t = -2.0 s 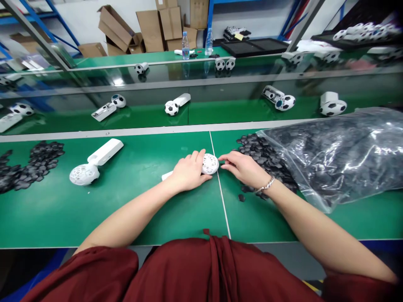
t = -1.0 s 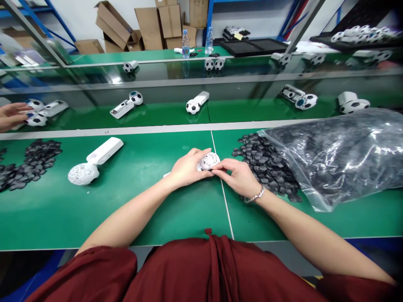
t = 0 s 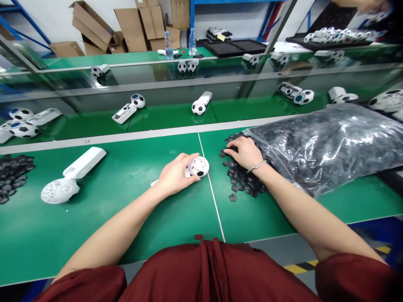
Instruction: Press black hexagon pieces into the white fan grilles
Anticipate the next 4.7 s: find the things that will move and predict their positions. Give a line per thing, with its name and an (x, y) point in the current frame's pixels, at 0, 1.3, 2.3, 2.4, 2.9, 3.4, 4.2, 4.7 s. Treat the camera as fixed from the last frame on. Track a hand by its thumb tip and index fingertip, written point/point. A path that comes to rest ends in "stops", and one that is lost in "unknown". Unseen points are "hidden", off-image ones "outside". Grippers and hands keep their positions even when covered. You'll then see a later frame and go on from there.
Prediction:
white soccer-ball handheld fan: (195, 168) (185, 165) (190, 162) (189, 161) (190, 163) (189, 163) (191, 161) (192, 161)
black hexagon piece: (200, 174) (190, 172) hidden hidden hidden hidden hidden hidden
left hand: (197, 177)/(199, 155) (204, 176)/(200, 156) (202, 182)/(206, 160) (201, 181)/(206, 160) (195, 182)/(205, 162) (206, 184)/(205, 165) (203, 182)/(204, 166) (189, 181)/(198, 161)
right hand: (223, 151)/(224, 149) (203, 171)/(203, 172) (224, 160)/(222, 162) (224, 163)/(222, 163) (213, 169)/(212, 168) (203, 177)/(199, 178) (222, 165)/(221, 161) (226, 162)/(221, 164)

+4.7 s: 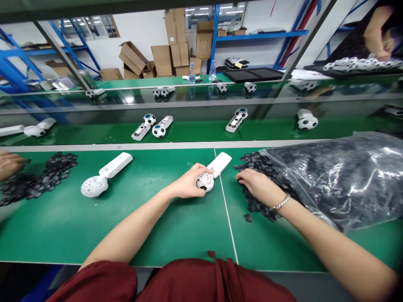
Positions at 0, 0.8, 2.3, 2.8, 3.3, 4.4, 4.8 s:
white soccer-ball handheld fan: (212, 173) (213, 174) (194, 145) (160, 131) stops
white soccer-ball handheld fan: (105, 176) (105, 176) (105, 176) (127, 180) (150, 184) (208, 180) (207, 179)
left hand: (204, 193)/(214, 175) (204, 191)/(215, 174) (193, 158)/(194, 147) (153, 147)/(147, 135) (152, 203)/(152, 176) (215, 191)/(212, 166) (216, 189)/(213, 168)
right hand: (242, 179)/(236, 180) (224, 181)/(218, 180) (230, 182)/(230, 178) unknown

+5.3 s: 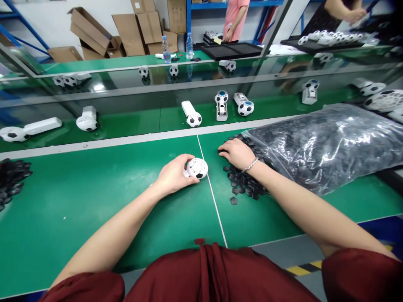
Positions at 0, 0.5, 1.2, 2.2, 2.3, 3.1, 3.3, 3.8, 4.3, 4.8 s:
white soccer-ball handheld fan: (194, 169) (184, 165) (184, 165) (190, 162) (190, 162) (190, 162) (190, 161) (195, 161) (197, 163) (193, 161)
black hexagon piece: (200, 176) (189, 171) (187, 171) hidden hidden hidden hidden hidden hidden hidden
left hand: (197, 180)/(195, 159) (181, 167)/(198, 155) (203, 180)/(198, 155) (199, 181)/(202, 159) (200, 181)/(202, 160) (202, 179)/(203, 164) (201, 180)/(202, 165) (202, 182)/(202, 164) (191, 180)/(197, 161) (187, 177)/(196, 159)
right hand: (219, 153)/(219, 153) (219, 154)/(218, 154) (203, 173)/(197, 176) (224, 151)/(224, 154) (225, 151)/(224, 153) (204, 175)/(199, 177) (202, 175)/(202, 175) (220, 157)/(220, 155) (220, 159)/(217, 158) (202, 166)/(196, 165)

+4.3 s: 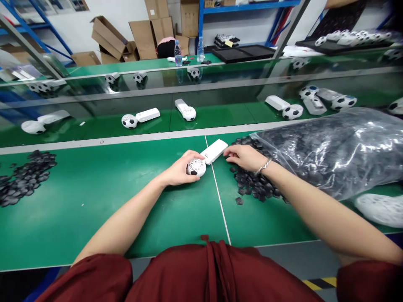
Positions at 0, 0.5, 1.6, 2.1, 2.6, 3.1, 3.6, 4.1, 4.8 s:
white soccer-ball handheld fan: (205, 160) (201, 158) (202, 158) (204, 158) (250, 130) (301, 97) stops
white soccer-ball handheld fan: (185, 110) (185, 110) (185, 110) (185, 110) (185, 110) (256, 83) (210, 171) (206, 169) (205, 173)
left hand: (199, 178)/(205, 160) (195, 174)/(203, 158) (201, 170)/(203, 159) (202, 171)/(201, 154) (203, 167)/(199, 147) (202, 160)/(201, 139) (203, 179)/(202, 161) (205, 178)/(201, 154) (206, 181)/(205, 156)
right hand: (227, 159)/(225, 158) (210, 164)/(204, 163) (202, 167)/(203, 164) (212, 169)/(206, 154) unknown

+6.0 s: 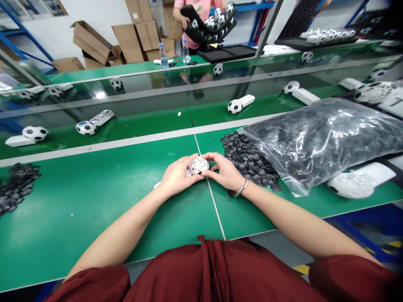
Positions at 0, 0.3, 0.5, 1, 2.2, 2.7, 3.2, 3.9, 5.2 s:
white soccer-ball handheld fan: (196, 167) (194, 166) (194, 166) (189, 165) (183, 162) (186, 161) (186, 162) (182, 153) (185, 155)
black hexagon piece: (200, 173) (201, 172) (201, 171) (193, 174) (187, 170) (186, 169) hidden hidden hidden
left hand: (203, 176)/(198, 155) (203, 175)/(199, 155) (201, 176)/(198, 155) (184, 169)/(201, 155) (202, 177)/(196, 153) (201, 174)/(196, 156) (202, 180)/(200, 157) (200, 168)/(200, 166) (197, 172)/(197, 157)
right hand: (203, 172)/(201, 158) (202, 172)/(199, 159) (208, 166)/(205, 157) (222, 159)/(223, 159) (203, 171)/(202, 171) (197, 172)/(199, 161) (225, 146)/(228, 147) (205, 164)/(202, 165) (198, 167)/(199, 166)

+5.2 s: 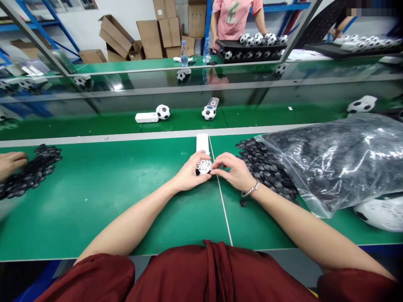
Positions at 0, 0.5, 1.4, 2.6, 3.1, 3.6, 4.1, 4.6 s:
white soccer-ball handheld fan: (203, 157) (208, 158) (204, 160) (202, 148) (195, 136) (183, 116) stops
white soccer-ball handheld fan: (382, 214) (382, 214) (382, 214) (382, 214) (386, 221) (394, 231) (198, 162) (204, 169)
left hand: (210, 176)/(212, 160) (210, 178)/(214, 164) (195, 174)/(202, 155) (194, 159)/(192, 145) unknown
right hand: (212, 170)/(212, 170) (217, 166)/(219, 164) (215, 166)/(213, 165) (230, 161)/(233, 146) unknown

